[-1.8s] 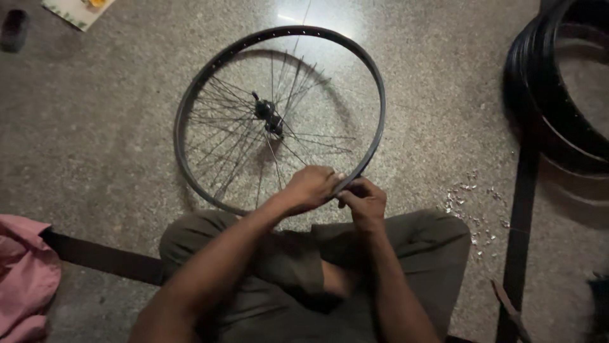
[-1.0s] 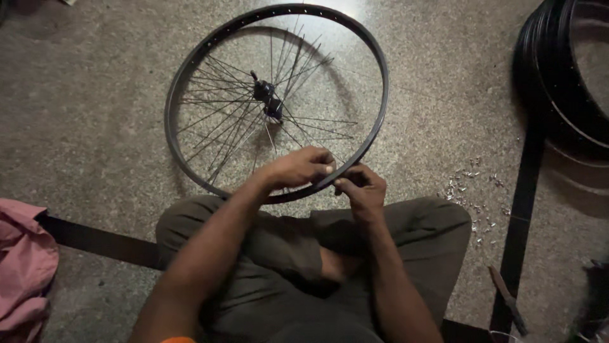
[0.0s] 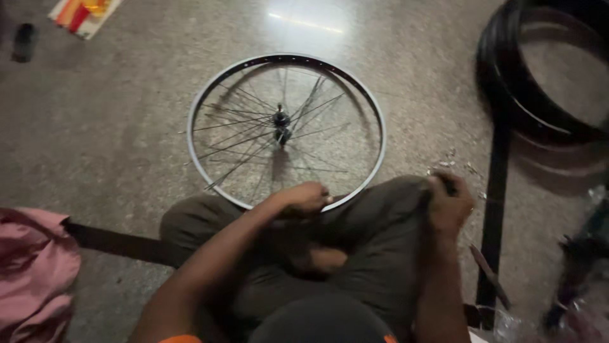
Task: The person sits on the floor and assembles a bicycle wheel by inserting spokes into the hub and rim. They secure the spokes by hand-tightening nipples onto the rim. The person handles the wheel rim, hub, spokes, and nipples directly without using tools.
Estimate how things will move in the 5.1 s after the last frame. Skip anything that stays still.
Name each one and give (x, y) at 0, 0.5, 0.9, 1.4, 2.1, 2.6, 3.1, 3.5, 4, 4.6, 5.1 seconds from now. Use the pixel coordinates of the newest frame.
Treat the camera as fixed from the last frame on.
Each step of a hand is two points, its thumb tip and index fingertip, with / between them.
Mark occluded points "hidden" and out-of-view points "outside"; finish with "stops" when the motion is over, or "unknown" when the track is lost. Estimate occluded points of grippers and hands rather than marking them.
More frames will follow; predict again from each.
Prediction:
partly laced bicycle wheel (rim, hub and spokes): (286, 134) (290, 134) (287, 137) (284, 132) (285, 128) (303, 140) (308, 141) (308, 139) (308, 147) (288, 119) (284, 123)
small silver spoke nipple: hidden hidden hidden hidden (406, 201) hidden hidden hidden hidden (374, 181) (344, 194)
left hand: (330, 202)/(325, 202) (330, 183)/(328, 195) (334, 189)/(331, 193) (312, 197)/(315, 196) (326, 189)/(323, 192) (336, 202)/(327, 201) (344, 204)/(336, 200) (340, 204)/(333, 201) (337, 210)/(330, 209) (331, 175)/(327, 177) (328, 178)/(326, 178)
right hand: (432, 179)/(437, 174) (434, 195)/(450, 185) (422, 193)/(432, 186) (444, 201)/(443, 196) (417, 190)/(416, 183) (311, 93)/(308, 104) (273, 70)/(275, 63) (276, 69)/(279, 64) (413, 31)/(410, 31) (387, 171)/(384, 171) (347, 195)/(346, 193)

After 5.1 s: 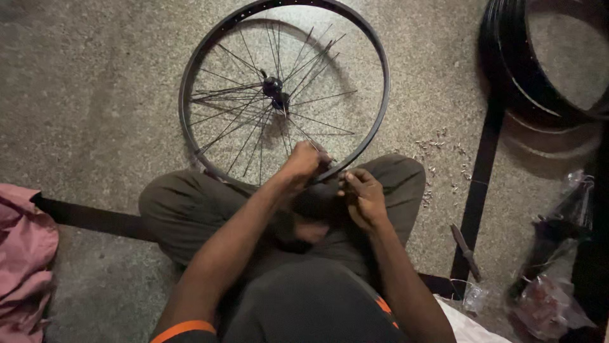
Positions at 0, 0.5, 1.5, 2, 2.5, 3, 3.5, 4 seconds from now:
small silver spoke nipple: (345, 175) (340, 176) (336, 178) (335, 176) (334, 177) (331, 178) hidden hidden
left hand: (329, 156)/(328, 157) (329, 158)/(325, 157) (330, 158)/(323, 158) (327, 155)/(323, 154) (327, 157)/(324, 160) (328, 171)/(326, 176) (333, 165)/(324, 169) (328, 164)/(318, 173)
right hand: (349, 177)/(348, 174) (342, 176)/(344, 173) (337, 176)/(343, 173) (338, 175)/(342, 172) (335, 177)/(339, 173) (332, 178)/(336, 173) stops

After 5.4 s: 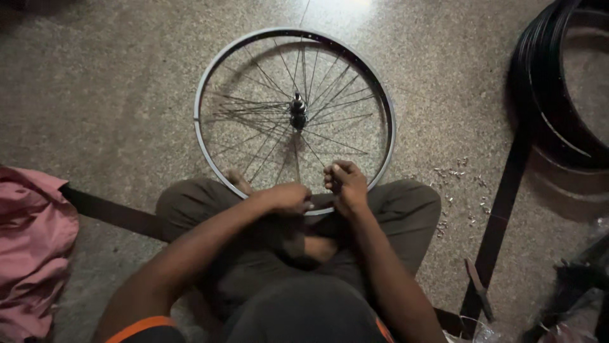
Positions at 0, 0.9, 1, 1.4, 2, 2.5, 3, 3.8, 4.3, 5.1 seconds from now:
left hand: (312, 209)/(306, 205) (325, 120)/(321, 112) (324, 110)/(323, 111) (324, 107)/(324, 107) (321, 105)/(321, 101) (320, 142)/(318, 137) (325, 121)/(316, 122) (313, 109)/(317, 106) (318, 141)/(322, 146) (308, 116)/(305, 111)
right hand: (335, 167)/(334, 164) (325, 172)/(327, 172) (324, 173)/(325, 173) (320, 175)/(321, 175) (310, 183)/(311, 181) (308, 182)/(310, 181) (308, 184)/(309, 181) (303, 189)/(308, 182) (302, 202)/(298, 191) (313, 230)/(317, 227)

